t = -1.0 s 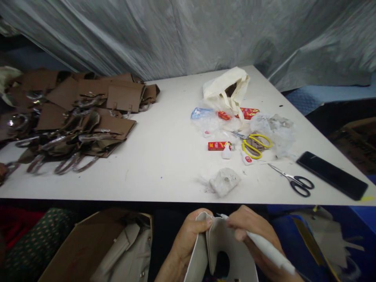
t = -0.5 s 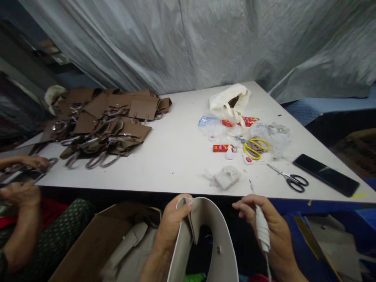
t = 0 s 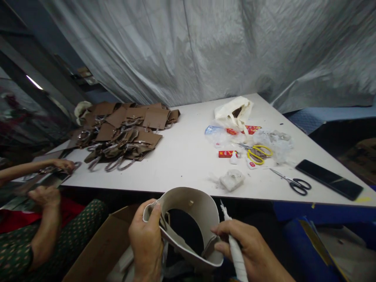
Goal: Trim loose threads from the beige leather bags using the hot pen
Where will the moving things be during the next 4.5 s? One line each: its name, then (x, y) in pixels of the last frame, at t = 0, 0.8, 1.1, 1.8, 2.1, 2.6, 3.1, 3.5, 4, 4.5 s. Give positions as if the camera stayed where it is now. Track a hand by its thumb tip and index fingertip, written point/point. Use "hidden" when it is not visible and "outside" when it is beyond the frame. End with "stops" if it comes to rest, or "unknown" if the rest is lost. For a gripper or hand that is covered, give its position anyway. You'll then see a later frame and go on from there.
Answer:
beige leather bag: (185, 231) (182, 232) (179, 231) (166, 254) (174, 257) (198, 233) (215, 216) (222, 211) (224, 207) (225, 208)
white hot pen: (236, 252) (221, 233) (225, 235) (217, 232) (210, 228) (221, 214) (266, 188) (253, 183) (250, 182) (257, 182)
left hand: (160, 202)/(156, 201) (157, 214)/(154, 214) (155, 217)/(150, 216) (105, 234)/(104, 232) (170, 234)/(181, 214) (208, 214)/(211, 211) (221, 201)/(218, 204) (226, 196)/(225, 199) (225, 193)/(225, 196) (226, 194)/(225, 196)
right hand: (217, 247)/(214, 237) (210, 239)/(215, 232) (209, 232)/(217, 233) (197, 228)/(208, 231) (189, 231)/(201, 227) (208, 205)/(213, 209) (250, 180)/(246, 184) (240, 178)/(238, 182) (238, 178)/(236, 180) (242, 178)/(240, 183)

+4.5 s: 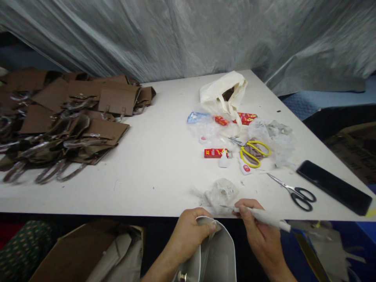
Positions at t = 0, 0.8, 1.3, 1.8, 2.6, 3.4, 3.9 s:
beige leather bag: (213, 254) (220, 260) (211, 255) (211, 255) (212, 254) (211, 277) outside
white hot pen: (261, 216) (244, 208) (264, 213) (249, 215) (246, 213) (257, 264) (230, 279)
left hand: (214, 228)/(213, 228) (222, 240)/(221, 239) (214, 227)/(210, 227) unknown
right hand: (239, 207)/(235, 212) (230, 209)/(231, 226) (244, 203)/(238, 206) (230, 205)/(227, 209) (228, 210)/(227, 224) (238, 238)/(229, 229) (214, 278)/(220, 269)

